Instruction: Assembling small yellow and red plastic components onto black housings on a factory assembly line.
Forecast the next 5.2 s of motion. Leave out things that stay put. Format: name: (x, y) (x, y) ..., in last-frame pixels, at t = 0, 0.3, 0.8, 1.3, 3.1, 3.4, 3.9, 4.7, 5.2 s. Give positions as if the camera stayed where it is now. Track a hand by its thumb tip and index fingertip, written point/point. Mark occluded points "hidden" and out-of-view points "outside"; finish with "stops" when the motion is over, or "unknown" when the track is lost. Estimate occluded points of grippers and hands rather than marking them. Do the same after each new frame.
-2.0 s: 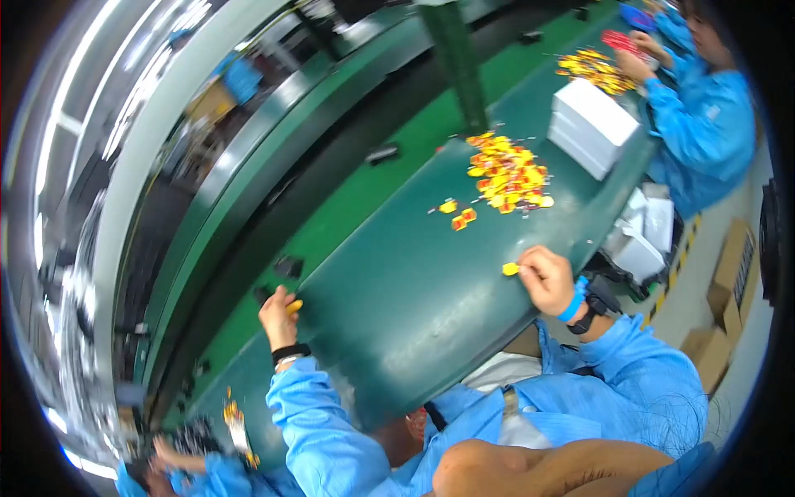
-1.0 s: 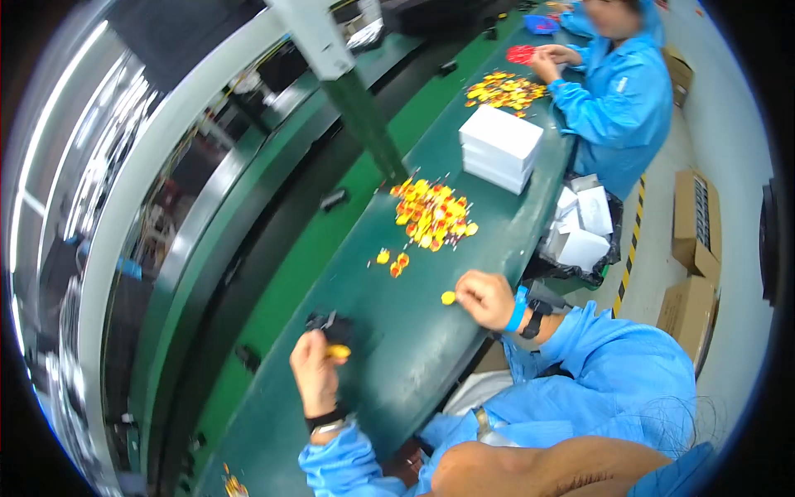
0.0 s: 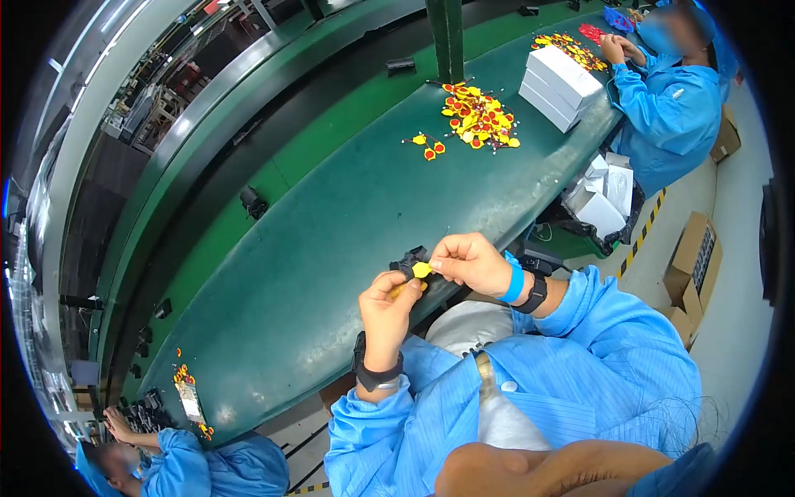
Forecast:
black plastic housing: (410, 263) (408, 258) (412, 251) (413, 250) (246, 176) (269, 157) (319, 112) stops
yellow and red hexagonal component: (421, 268) (416, 261) (423, 254) (427, 254) (256, 170) (273, 154) (333, 106) stops
yellow and red hexagonal component: hidden hidden hidden hidden hidden hidden hidden (478, 189) (433, 240)
left hand: (417, 282)/(415, 281) (418, 279)/(415, 277) (421, 280)/(416, 278) (419, 282)/(416, 282) (247, 195)/(243, 194) (267, 188)/(256, 176) (300, 238)/(305, 235) (423, 271)/(428, 265) (434, 243)/(433, 239)
right hand: (433, 263)/(435, 269) (430, 262)/(434, 268) (429, 263)/(437, 269) (424, 260)/(426, 250) (503, 182)/(501, 173) (508, 182)/(507, 180) (518, 160)/(522, 150) (486, 181)/(482, 182) (441, 231)/(434, 233)

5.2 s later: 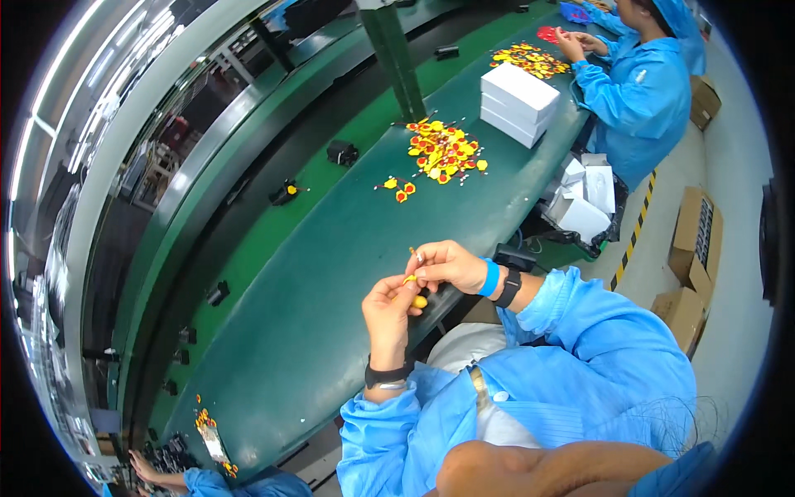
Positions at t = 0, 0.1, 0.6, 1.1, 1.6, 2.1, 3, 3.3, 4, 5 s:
yellow and red hexagonal component: (411, 278) (408, 281) (402, 274) (404, 277) (410, 280) (410, 289) (436, 234) (437, 240) (430, 248) (431, 261)
yellow and red hexagonal component: (412, 251) (413, 246) (401, 247) (453, 198) stops
left hand: (412, 281)/(412, 277) (409, 285)/(409, 282) (406, 275)/(404, 273) (404, 282)/(403, 276) (412, 287)/(409, 276) (404, 294)/(405, 292) (368, 431)/(368, 431) (374, 432)/(368, 433) (379, 432)/(369, 426) (236, 275)/(239, 280)
right hand: (416, 269)/(411, 272) (416, 265)/(412, 272) (406, 265)/(400, 268) (422, 239)/(423, 239) (419, 282)/(419, 290) (417, 288)/(421, 291) (447, 234)/(449, 240) (444, 241)/(449, 249) (438, 247)/(442, 250) (442, 258)/(446, 259)

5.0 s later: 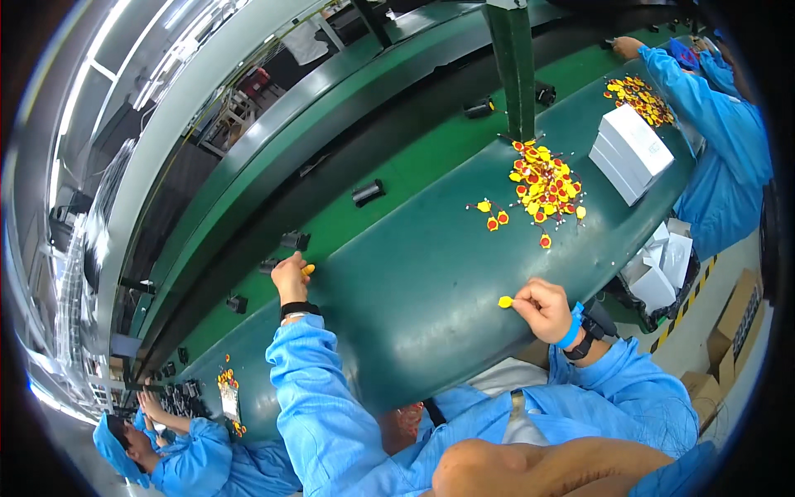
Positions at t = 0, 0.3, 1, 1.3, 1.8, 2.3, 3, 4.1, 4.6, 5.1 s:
yellow and red hexagonal component: (506, 301) (549, 281) (533, 297) (520, 302) (484, 366) (470, 364) (480, 368) (421, 255) (454, 176) (454, 176)
yellow and red hexagonal component: (545, 241) (545, 241) (545, 241) (545, 241) (545, 241) (545, 241) (545, 241) (545, 241) (524, 250) (502, 260)
black plastic housing: (294, 240) (294, 251) (431, 254) (465, 310) (471, 337) (463, 345) (469, 346) (404, 242) (438, 176) (438, 176)
left hand: (298, 253)/(300, 257) (282, 242)/(289, 244) (417, 262)/(418, 267) (456, 315)/(455, 311) (470, 342)/(466, 336) (470, 346)/(464, 340) (470, 347)/(464, 344) (400, 242)/(393, 241) (387, 196)/(374, 170) (465, 273)/(471, 269)
right hand: (517, 302)/(521, 303) (505, 315)/(508, 313) (513, 303)/(515, 303) (515, 293)/(516, 297) (486, 332)/(488, 335) (481, 333)/(486, 337) (478, 341)/(478, 331) (548, 261)/(551, 239) (540, 239)/(545, 232) (509, 249)/(510, 249)

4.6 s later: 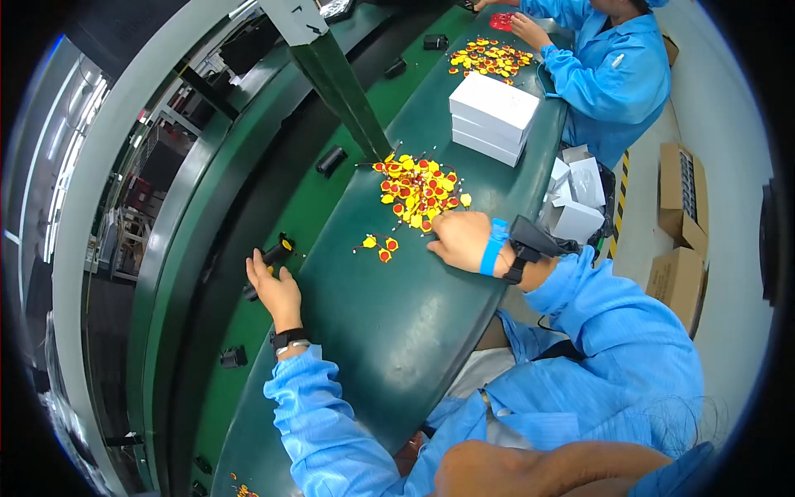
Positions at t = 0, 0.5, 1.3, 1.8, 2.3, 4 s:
yellow and red hexagonal component: (425, 264) (406, 286) (420, 368) (427, 360) (417, 354) (431, 313)
left hand: (281, 270)/(258, 252) (378, 315)/(383, 307) (424, 374)/(414, 362) (430, 374)/(424, 366) (423, 367)/(420, 362) (409, 455)/(407, 457)
right hand: (438, 244)/(440, 234) (409, 273)/(410, 272) (431, 373)/(425, 365) (432, 352)/(436, 360) (426, 348)/(430, 355) (441, 312)/(444, 312)

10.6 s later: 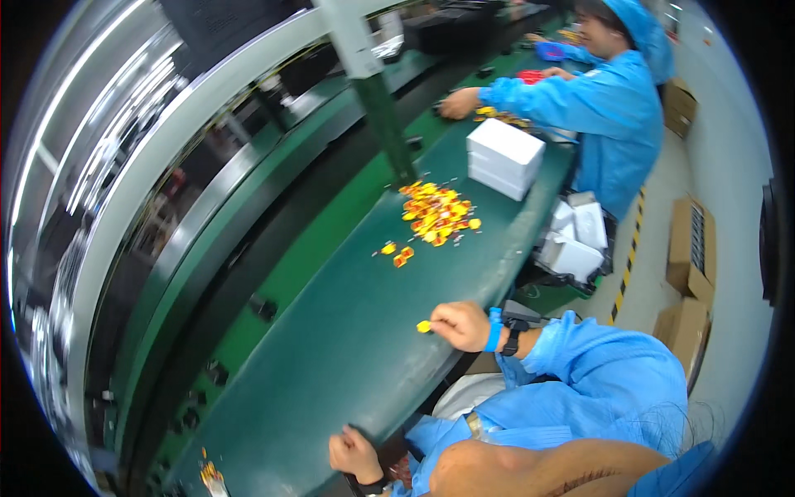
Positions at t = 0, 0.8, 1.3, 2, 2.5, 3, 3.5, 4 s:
yellow and red hexagonal component: (424, 327) (428, 323) (443, 303) (436, 302) stops
left hand: (346, 430)/(349, 444) outside (261, 450)/(276, 449) (257, 390)/(239, 379) (224, 488)/(147, 429) (149, 452)/(170, 463) outside outside
right hand: (431, 329)/(435, 326) (437, 323)/(442, 323) (451, 303)/(453, 306) (444, 299)/(450, 301) stops

